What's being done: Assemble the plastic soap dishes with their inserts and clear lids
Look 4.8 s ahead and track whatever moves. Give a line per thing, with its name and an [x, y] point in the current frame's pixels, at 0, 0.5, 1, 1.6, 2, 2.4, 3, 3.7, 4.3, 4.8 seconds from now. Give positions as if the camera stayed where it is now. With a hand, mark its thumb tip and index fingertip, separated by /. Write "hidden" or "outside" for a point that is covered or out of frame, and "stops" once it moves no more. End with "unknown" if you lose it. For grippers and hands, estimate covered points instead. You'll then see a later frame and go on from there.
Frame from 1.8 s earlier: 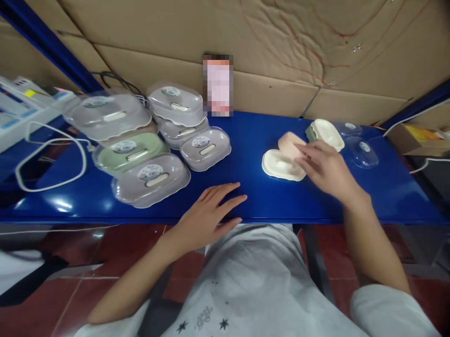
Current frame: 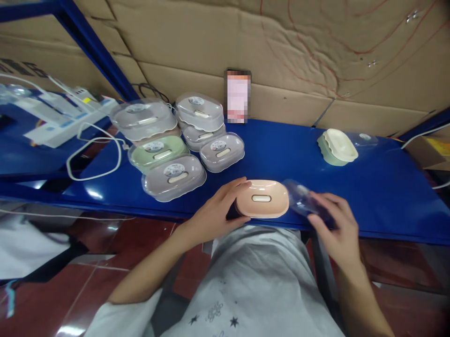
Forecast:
peach soap dish insert: [262, 198] [259, 199] [259, 197] [188, 155] [163, 143] stops
clear lid with sticker: [304, 199] [258, 196] [258, 195] [185, 151] [161, 139] stops
green soap dish insert: [330, 154] [330, 154] [330, 154] [330, 154] [330, 154] [330, 154] [269, 187] [265, 197] [262, 193] [264, 193]
small cream soap dish base: [340, 144] [340, 144] [340, 144] [340, 144] [340, 144] [340, 144] [279, 176] [296, 176] [283, 176] [264, 193]
left hand: [248, 217]/[252, 184] [249, 220]/[251, 182] [250, 219]/[251, 183] [188, 180]/[160, 148] [169, 160]/[137, 131] [178, 174]/[152, 142] [246, 210]/[254, 188] [247, 214]/[250, 206] [241, 212]/[245, 202] [245, 210]/[249, 202]
right hand: [310, 213]/[315, 191] [265, 216]/[261, 196] [268, 218]/[270, 192] [280, 214]/[282, 190] [273, 216]/[269, 195] [305, 179]/[308, 159] [286, 196]/[281, 184] [303, 192]/[301, 184] [293, 199]/[288, 193] [283, 217]/[284, 186]

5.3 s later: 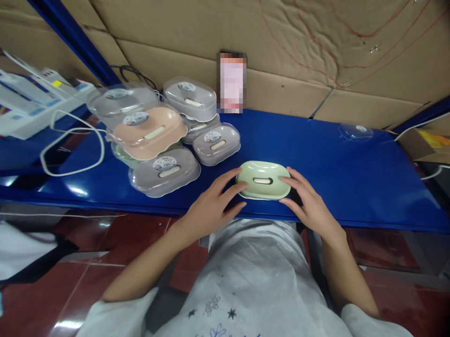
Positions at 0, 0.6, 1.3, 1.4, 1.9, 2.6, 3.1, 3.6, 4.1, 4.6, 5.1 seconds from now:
green soap dish insert: [263, 180] [262, 181] [260, 184] [259, 184] [261, 184] [258, 187] [256, 194] [261, 190] [224, 136] [214, 134] [214, 134]
small clear lid with sticker: [356, 132] [356, 132] [356, 132] [355, 133] [347, 137] [299, 172] [258, 192] [263, 187] [225, 132] [217, 129] [217, 129]
left hand: [242, 202]/[250, 186] [243, 203]/[250, 184] [242, 202]/[245, 195] [242, 202]/[245, 194] [242, 203]/[246, 195] [242, 204]/[241, 189] [246, 213]/[249, 178] [246, 209]/[247, 176] [242, 202]/[243, 194] [243, 203]/[243, 196] [253, 230]/[258, 198]
right hand: [282, 201]/[280, 178] [282, 201]/[279, 181] [330, 153]/[343, 132] [341, 145]/[358, 131] [335, 142]/[345, 131] [297, 192]/[299, 165] [261, 215]/[255, 188] [268, 209]/[265, 181] [230, 157]/[222, 123] [235, 151]/[224, 116] [280, 161]/[277, 146]

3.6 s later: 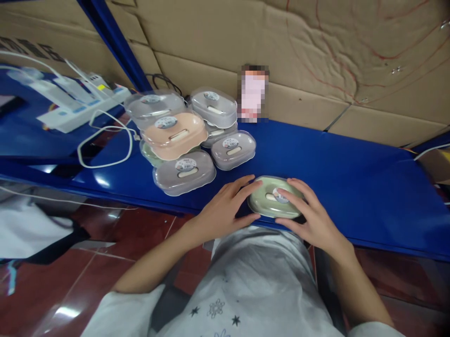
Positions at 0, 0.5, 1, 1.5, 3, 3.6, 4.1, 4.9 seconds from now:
green soap dish insert: [274, 198] [242, 144] [233, 141] stops
small clear lid with sticker: [276, 196] [242, 140] [234, 136] stops
left hand: [258, 216]/[262, 184] [255, 209]/[256, 201] [256, 210]/[256, 203] [263, 238]/[270, 206] [260, 227]/[259, 210] [259, 227]/[252, 217] [260, 228]/[254, 215] [260, 230]/[266, 200]
right hand: [280, 219]/[280, 190] [247, 164]/[242, 131] [252, 158]/[245, 126] [293, 171]/[289, 156] stops

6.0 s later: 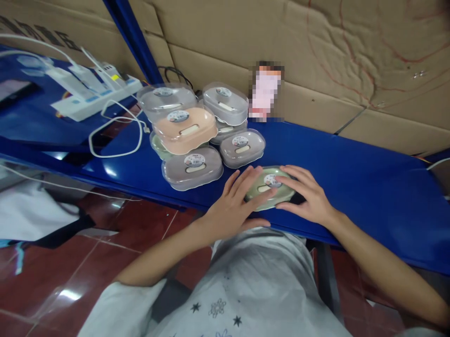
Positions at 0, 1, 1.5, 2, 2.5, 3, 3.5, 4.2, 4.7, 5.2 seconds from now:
peach soap dish insert: [186, 130] [186, 130] [186, 130] [186, 130] [189, 129] [273, 193] [297, 214] [288, 211] [290, 205] [331, 201]
clear lid with sticker: [184, 125] [184, 125] [184, 125] [184, 125] [188, 124] [273, 188] [299, 211] [375, 204] [384, 148] [384, 148]
green soap dish insert: [269, 188] [266, 190] [288, 164] [328, 154] stops
small cream soap dish base: hidden hidden [282, 188] [279, 181] [302, 168] [307, 170] stops
small clear lid with sticker: [271, 184] [333, 136] stops
left hand: [268, 222]/[276, 188] [264, 213]/[265, 191] [261, 211]/[268, 198] [223, 179]/[221, 162] [189, 145]/[172, 118] [256, 206]/[267, 183] [268, 233]/[278, 190] [265, 223]/[276, 206] [265, 222]/[271, 196] [262, 219]/[275, 205]
right hand: [277, 205]/[274, 179] [273, 214]/[265, 193] [295, 179]/[291, 168] [279, 200]/[274, 186] [287, 186]/[282, 169] [279, 210]/[274, 182] [296, 237]/[305, 211] [370, 219]/[379, 201] [282, 228]/[275, 208] [314, 222]/[312, 207]

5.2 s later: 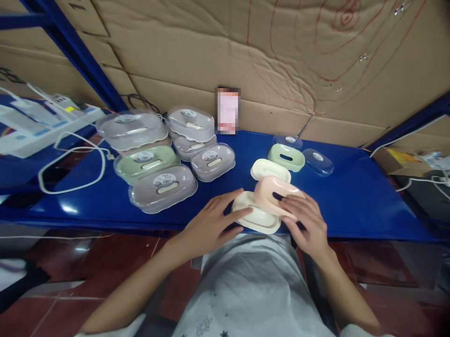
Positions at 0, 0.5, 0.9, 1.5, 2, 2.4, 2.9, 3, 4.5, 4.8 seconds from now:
peach soap dish insert: [278, 197] [324, 176] [322, 162] stops
cream soap dish base: [256, 214] [255, 214] [256, 211] [315, 183] stops
gray soap dish insert: [164, 189] [164, 189] [164, 189] [172, 193] [244, 215] [248, 215] [245, 215] [246, 215] [374, 198] [357, 179]
large clear lid with sticker: [164, 184] [164, 184] [164, 184] [173, 189] [245, 212] [256, 208] [363, 203] [378, 202] [343, 153] [343, 153]
left hand: [240, 226]/[249, 209] [239, 224]/[246, 221] [239, 223]/[246, 215] [186, 207]/[188, 189] [238, 231]/[242, 203] [241, 236]/[240, 196] [238, 232]/[243, 213] [239, 233]/[243, 214] [239, 229]/[241, 209] [240, 233]/[242, 212]
right hand: [285, 218]/[279, 205] [318, 188]/[320, 178] [269, 239]/[259, 220] [312, 208]/[315, 192] [264, 234]/[256, 218] [269, 230]/[274, 210] unknown

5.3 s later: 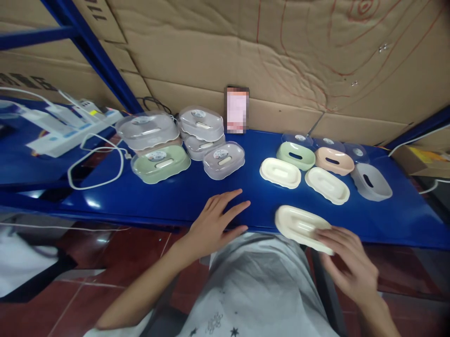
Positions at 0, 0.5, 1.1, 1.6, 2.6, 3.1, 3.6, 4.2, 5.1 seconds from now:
large cream soap dish base: [304, 229] [383, 221] [377, 214] stops
small gray soap dish insert: [224, 160] [224, 160] [228, 166] [238, 188] [244, 182] [328, 143] [337, 148] stops
small cream soap dish base: hidden hidden hidden hidden [241, 202] [241, 194] [239, 196] [289, 162] [293, 159]
small clear lid with sticker: [223, 156] [223, 156] [228, 162] [238, 183] [303, 142] stops
left hand: [244, 225]/[250, 204] [230, 196]/[229, 173] [228, 186]/[217, 164] [231, 206]/[223, 174] [237, 211]/[234, 176] [235, 211]/[243, 195] [231, 210]/[235, 202] [233, 205]/[239, 184] [182, 177]/[169, 160]
right hand: [321, 250]/[316, 241] [374, 239]/[376, 226] [275, 202]/[265, 182] [253, 201]/[244, 176] [258, 197]/[250, 186] [334, 145]/[333, 141] [254, 213]/[246, 202] [284, 172]/[282, 172] [273, 182]/[266, 181]

